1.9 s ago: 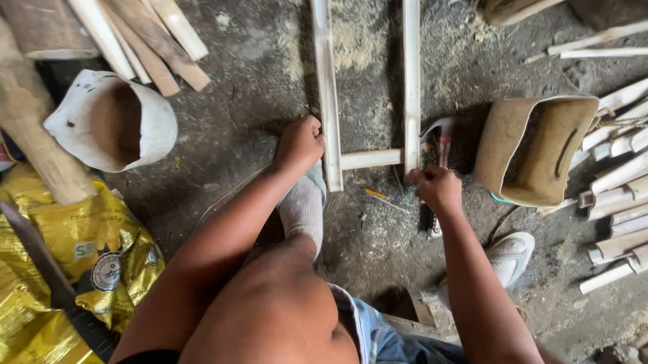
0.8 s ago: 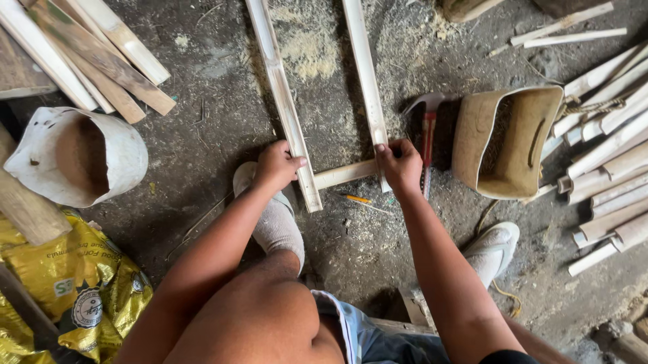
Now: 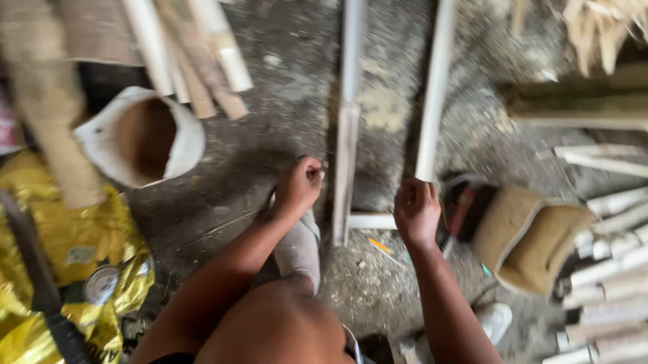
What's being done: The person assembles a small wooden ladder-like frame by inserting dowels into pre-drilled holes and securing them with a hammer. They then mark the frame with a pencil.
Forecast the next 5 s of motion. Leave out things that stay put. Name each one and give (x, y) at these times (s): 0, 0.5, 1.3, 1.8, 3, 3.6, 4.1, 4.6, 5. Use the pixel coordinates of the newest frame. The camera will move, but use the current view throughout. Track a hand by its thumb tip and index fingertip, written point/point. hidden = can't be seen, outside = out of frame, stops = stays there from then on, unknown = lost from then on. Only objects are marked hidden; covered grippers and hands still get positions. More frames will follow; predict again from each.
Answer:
bamboo ladder-like frame: (390, 96) (390, 96) (389, 107) (400, 127) (387, 133) (381, 123) (381, 126) (380, 127) (368, 128)
short bamboo slat: hidden (200, 23) (484, 95) (441, 124) (411, 101) (405, 79) (404, 81) (405, 83) (406, 86)
left hand: (322, 171)/(317, 164) (228, 62)/(168, 34) (345, 118)/(341, 111) (356, 149)/(361, 129) (377, 116)/(364, 92) (372, 103)/(353, 71) (369, 107)/(353, 70) (370, 107)/(353, 71) (350, 130)/(343, 101)
right hand: (402, 186)/(405, 185) (314, 136)/(314, 135) (491, 146)/(505, 132) (476, 151)/(485, 127) (468, 116)/(471, 107) (464, 100)/(467, 84) (463, 106)/(466, 84) (465, 107)/(465, 88) (542, 188)/(547, 181)

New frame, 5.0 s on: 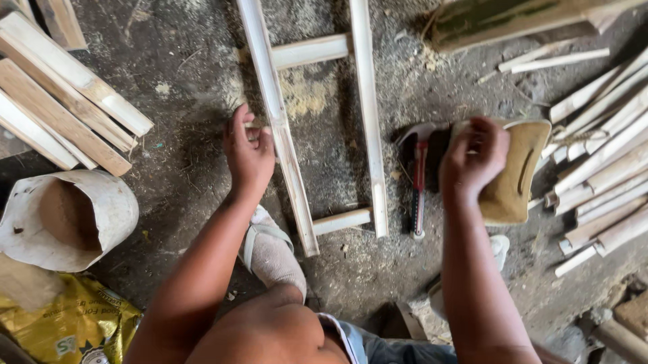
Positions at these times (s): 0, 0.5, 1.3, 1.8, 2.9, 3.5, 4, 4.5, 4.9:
red-handled claw hammer: (419, 170) (419, 170) (419, 170) (415, 182) (295, 123) (288, 114) (288, 108) (293, 110) (295, 121)
bamboo ladder-like frame: (319, 93) (319, 93) (319, 93) (319, 93) (349, 100) (349, 99) (340, 99) (338, 100) (333, 99)
left hand: (266, 133)/(246, 107) (271, 202)/(270, 188) (311, 232)/(315, 229) (255, 202)/(251, 199) (256, 89)/(251, 85) (251, 87)/(254, 88) (261, 103)/(239, 95) (268, 109)/(262, 96) (271, 105)/(274, 101)
right hand: (470, 131)/(472, 122) (467, 182)/(466, 184) (368, 232)/(364, 228) (408, 212)/(423, 211) (301, 174)/(308, 178) (300, 157)/(313, 170) (301, 145)/(317, 152) (308, 149)/(318, 160) (301, 195)/(304, 191)

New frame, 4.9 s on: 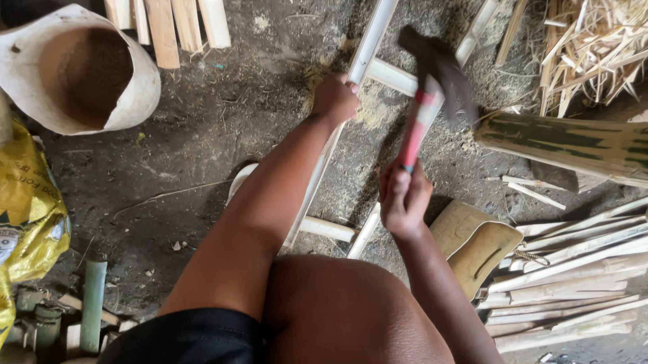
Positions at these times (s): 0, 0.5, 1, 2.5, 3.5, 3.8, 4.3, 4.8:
red-handled claw hammer: (423, 113) (401, 127) (392, 115) (461, 200) (459, 165) (446, 133) (447, 128) (446, 138)
bamboo ladder-like frame: (379, 115) (379, 114) (378, 117) (400, 129) (403, 114) stops
left hand: (354, 89)/(354, 87) (351, 87)/(349, 85) (348, 84)/(350, 85) (423, 221)/(435, 213) (436, 87)/(439, 88) (438, 85)/(439, 84) (436, 83)/(439, 83) (428, 104)/(449, 69)
right hand: (404, 177)/(388, 176) (392, 167)/(388, 158) (390, 154)/(384, 167) (430, 224)/(430, 227) (450, 187)/(436, 192) (441, 158)/(426, 168) (425, 147)/(430, 159) (420, 147)/(432, 157)

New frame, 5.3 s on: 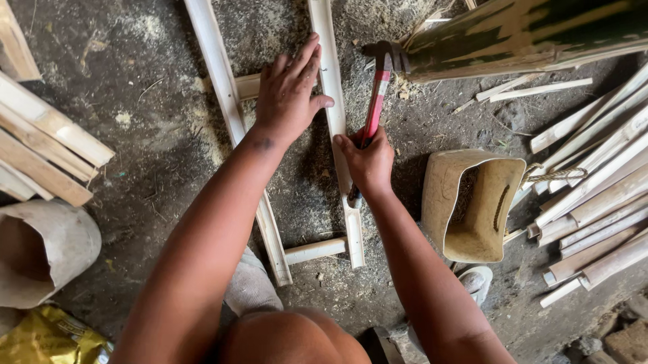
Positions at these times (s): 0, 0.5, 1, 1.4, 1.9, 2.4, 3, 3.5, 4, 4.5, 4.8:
red-handled claw hammer: (378, 101) (320, 122) (340, 136) (328, 155) (307, 140) (392, 266) stops
bamboo ladder-like frame: (286, 119) (281, 122) (283, 126) (283, 126) (283, 129) (287, 142) (274, 181) (275, 163) (275, 178) (267, 169) (268, 153)
short bamboo slat: (253, 86) (252, 87) (253, 90) (252, 90) (253, 90) (272, 93) (281, 61) (259, 65) (254, 69) (250, 72) (249, 73)
left hand: (328, 108)/(313, 49) (324, 110)/(311, 50) (325, 107)/(312, 48) (325, 110)/(310, 51) (327, 112)/(311, 52) (250, 155)/(229, 146) (172, 229)/(181, 212) (182, 213)/(203, 203) (193, 148)/(209, 158) (196, 185)/(213, 191) (204, 175)/(224, 183)
right hand: (343, 136)/(360, 140) (340, 143)/(339, 156) (351, 154)/(344, 157) (344, 164)/(341, 161) (345, 143)/(348, 156) (344, 179)/(358, 170) (376, 195)/(363, 185) (362, 180)/(351, 177) (338, 146)/(329, 152) (341, 178)/(332, 189) (344, 167)/(335, 178)

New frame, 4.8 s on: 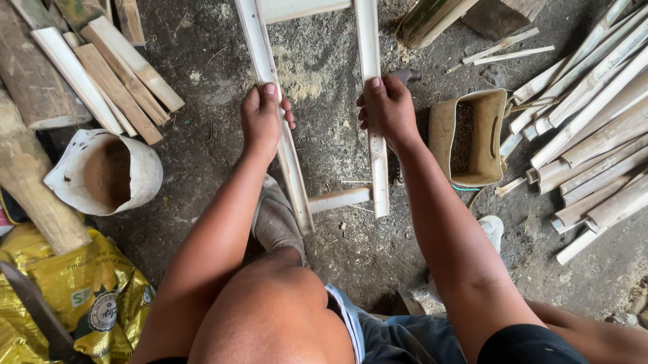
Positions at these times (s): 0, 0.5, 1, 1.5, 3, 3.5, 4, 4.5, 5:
red-handled claw hammer: (405, 81) (405, 81) (405, 81) (405, 81) (384, 76) (393, 79) (385, 84) (409, 95) (384, 97)
bamboo ladder-like frame: (318, 66) (324, 107) (328, 101) (330, 100) (327, 91) stops
short bamboo slat: (306, 7) (310, 67) stops
left hand: (270, 82)/(282, 95) (296, 136)/(289, 136) (295, 138)/(296, 138) (333, 132)/(334, 120) (361, 46)/(361, 50) (352, 52)/(348, 38) (373, 75)/(354, 86) (374, 78)/(354, 86) (371, 81)/(353, 90)
right hand: (374, 76)/(367, 90) (368, 117)/(365, 120) (468, 130)/(463, 126) (487, 121)/(480, 140) (387, 115)/(386, 130) (393, 116)/(391, 133) (390, 116)/(388, 129) (402, 118)/(393, 121) (391, 119)/(395, 125)

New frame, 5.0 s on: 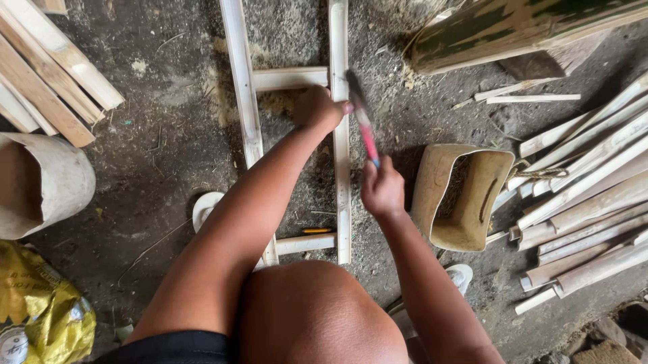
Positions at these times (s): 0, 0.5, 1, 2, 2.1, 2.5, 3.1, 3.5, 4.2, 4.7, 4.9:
red-handled claw hammer: (364, 126) (377, 149) (387, 150) (387, 150) (387, 150) (385, 148) (357, 131) (276, 122) (281, 115) (295, 128) (284, 103)
bamboo ladder-like frame: (296, 115) (297, 117) (292, 120) (289, 123) (289, 123) (289, 123) (284, 118) (283, 122) (287, 121) (296, 122) (296, 124)
left hand: (351, 107)/(330, 115) (356, 105)/(332, 112) (337, 117)/(323, 125) (311, 189)/(316, 183) (299, 188)/(304, 186) (217, 119)/(221, 117) (211, 91)/(206, 82) (212, 89)/(206, 84) (221, 106)/(223, 107) (236, 108)/(238, 112) (234, 109)/(236, 116)
right hand: (368, 161)/(373, 165) (373, 173)/(373, 174) (414, 206)/(419, 200) (329, 189)/(323, 195) (302, 188)/(299, 196) (359, 187)/(377, 175) (316, 175)/(320, 177) (238, 169)/(250, 172) (246, 163)/(260, 170) (246, 179)/(255, 170) (258, 144)/(270, 156)

